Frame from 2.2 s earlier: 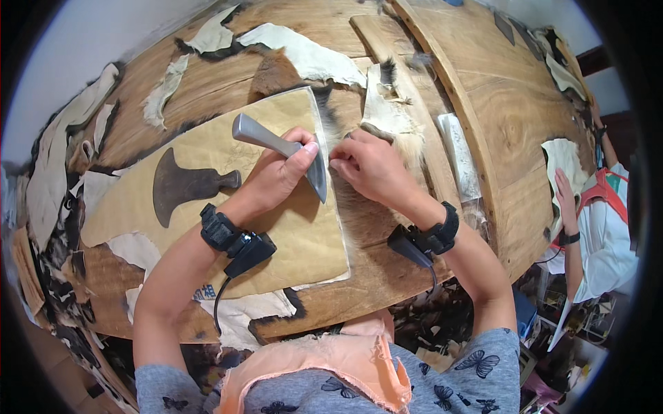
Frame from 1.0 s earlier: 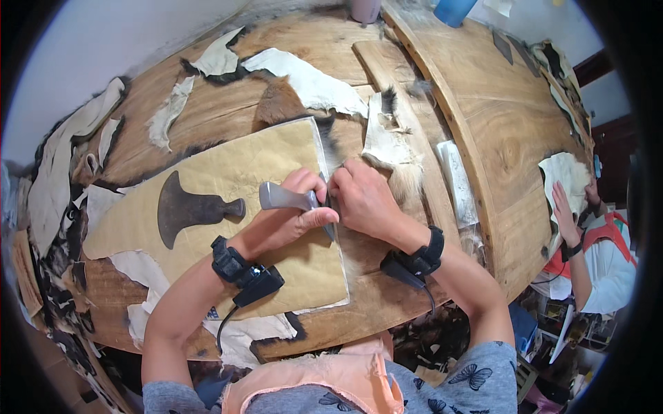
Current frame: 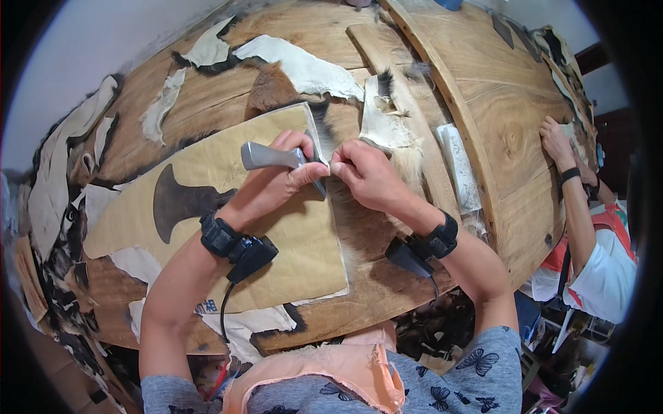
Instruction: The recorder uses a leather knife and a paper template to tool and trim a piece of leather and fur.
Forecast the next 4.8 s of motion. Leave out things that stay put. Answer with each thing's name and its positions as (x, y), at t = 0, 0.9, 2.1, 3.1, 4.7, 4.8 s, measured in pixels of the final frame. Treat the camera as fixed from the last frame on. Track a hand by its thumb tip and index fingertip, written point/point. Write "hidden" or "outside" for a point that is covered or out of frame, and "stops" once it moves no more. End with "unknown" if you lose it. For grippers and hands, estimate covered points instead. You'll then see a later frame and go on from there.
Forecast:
silver leather knife: (288, 158) (288, 155) (271, 114) (291, 202) (441, 171) (444, 179)
dark iron half-moon knife: (184, 201) (184, 201) (184, 201) (173, 214) stops
long wooden slat: (414, 116) (414, 116) (414, 116) (414, 116) (425, 124) (428, 128)
thin strip of fur hide: (327, 164) (323, 154) (335, 141) hidden hidden hidden
left hand: (330, 174)/(309, 160) (317, 179)/(304, 148) (298, 119)/(289, 116) (221, 217)/(213, 183) (209, 312)/(203, 288) (217, 312)/(208, 285)
right hand: (335, 164)/(338, 165) (331, 161)/(337, 172) (364, 162)/(369, 176) (299, 216)/(292, 196) (438, 185)/(458, 167) (438, 191)/(455, 175)

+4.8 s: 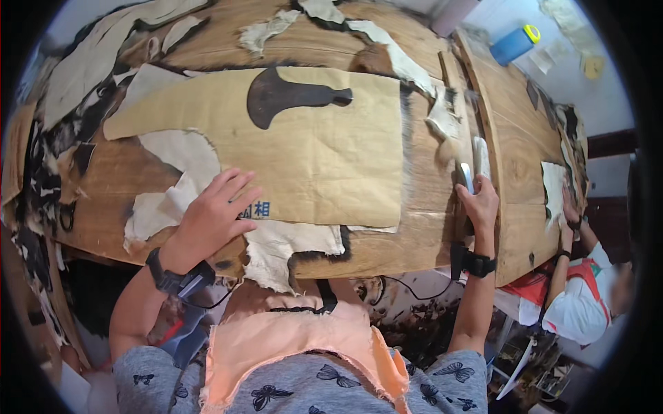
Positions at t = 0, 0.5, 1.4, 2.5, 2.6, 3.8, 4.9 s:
silver leather knife: (467, 179) (482, 180) (253, 143) (227, 152) (226, 151) (328, 146) (331, 141)
long wooden slat: (463, 140) (439, 76) (356, 131) (298, 122) stops
large white fur hide: (192, 160) (192, 160) (195, 167) (197, 174) (197, 174) (200, 164) (203, 164)
left hand: (249, 228)/(258, 192) (239, 212)/(251, 194) (236, 219)/(238, 206) (215, 242)/(221, 230) (213, 238)/(220, 220) (239, 224)/(250, 209) (240, 224)/(252, 204)
right hand: (461, 186)/(475, 180) (479, 192)/(483, 161) (259, 152)/(258, 140) (233, 161)/(234, 147) (233, 161)/(234, 146) (342, 153)/(320, 132) (340, 148)/(318, 126)

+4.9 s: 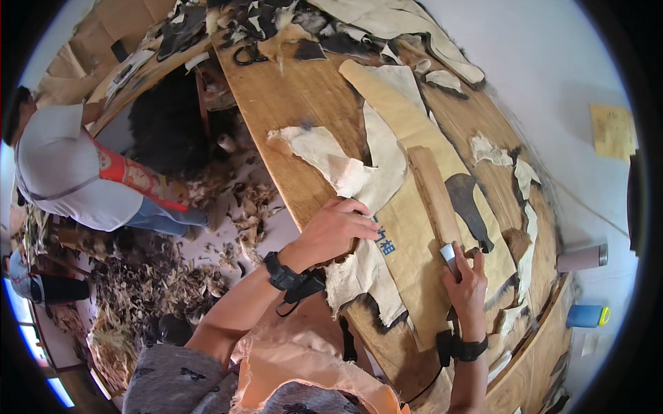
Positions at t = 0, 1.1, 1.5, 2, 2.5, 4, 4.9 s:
silver leather knife: (452, 261) (446, 265) (445, 272) (445, 280) (423, 288) (385, 209) (448, 209)
small white hide offcut: (360, 276) (360, 276) (360, 276) (352, 270) (347, 265) (354, 264) (324, 57)
left hand: (352, 234)/(376, 235) (323, 203)/(307, 170) (379, 274)/(386, 249) (378, 321)/(387, 310) (372, 315)/(381, 308) (353, 283)/(364, 275) (347, 110)/(350, 104)
right hand: (450, 271)/(457, 245) (442, 276)/(452, 250) (444, 284)/(451, 270) (432, 276)/(417, 273) (402, 289)/(396, 279) (367, 222)/(362, 217) (423, 212)/(422, 206)

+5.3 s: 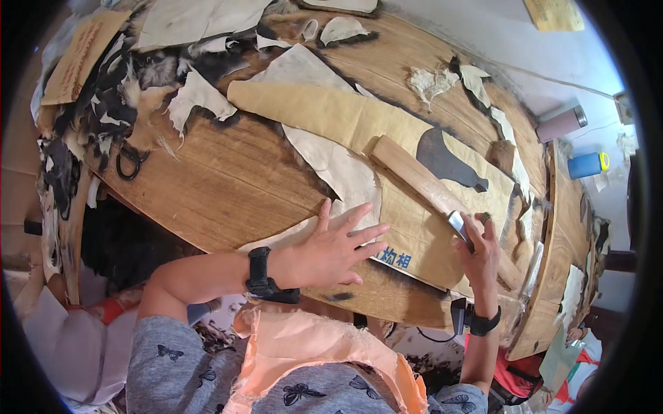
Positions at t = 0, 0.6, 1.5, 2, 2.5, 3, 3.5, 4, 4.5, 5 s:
silver leather knife: (461, 229) (490, 220) (409, 244) (405, 256) (402, 232) (427, 202) (410, 201) (403, 194) (407, 161) (400, 152)
long wooden slat: (445, 205) (482, 183) (490, 211) stops
large white fur hide: (347, 181) (353, 191) (356, 196) (357, 190) (358, 182) (356, 182) (348, 173) (348, 167) (350, 173) (333, 161)
left hand: (356, 280)/(382, 243) (348, 256)/(368, 230) (359, 247)/(360, 244) (359, 247)/(361, 242) (363, 235)/(367, 231) (351, 235)/(359, 227) (362, 216)/(368, 209) (361, 205)/(367, 201) (362, 212)/(361, 206) (358, 187)/(362, 179)
right hand: (458, 243)/(464, 217) (486, 223)/(494, 208) (392, 231)/(386, 227) (382, 243)/(380, 241) (382, 225)/(381, 222) (411, 188)/(395, 182) (394, 192)/(384, 192) (387, 192)/(383, 189) (384, 160)/(374, 159) (379, 155)/(371, 159)

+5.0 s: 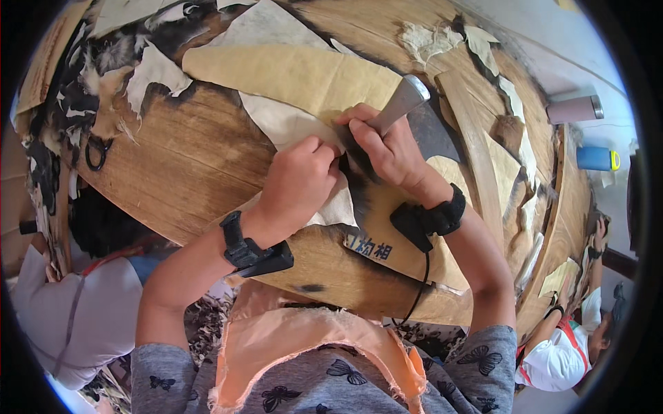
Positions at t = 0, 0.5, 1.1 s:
silver leather knife: (383, 121) (377, 122) (300, 78)
large white fur hide: (300, 132) (299, 129) (264, 115)
left hand: (333, 162)/(336, 153) (331, 156)/(336, 147) (304, 142)/(307, 126)
right hand: (356, 125)/(347, 129) (353, 136)/(342, 131) (280, 96)/(269, 94)

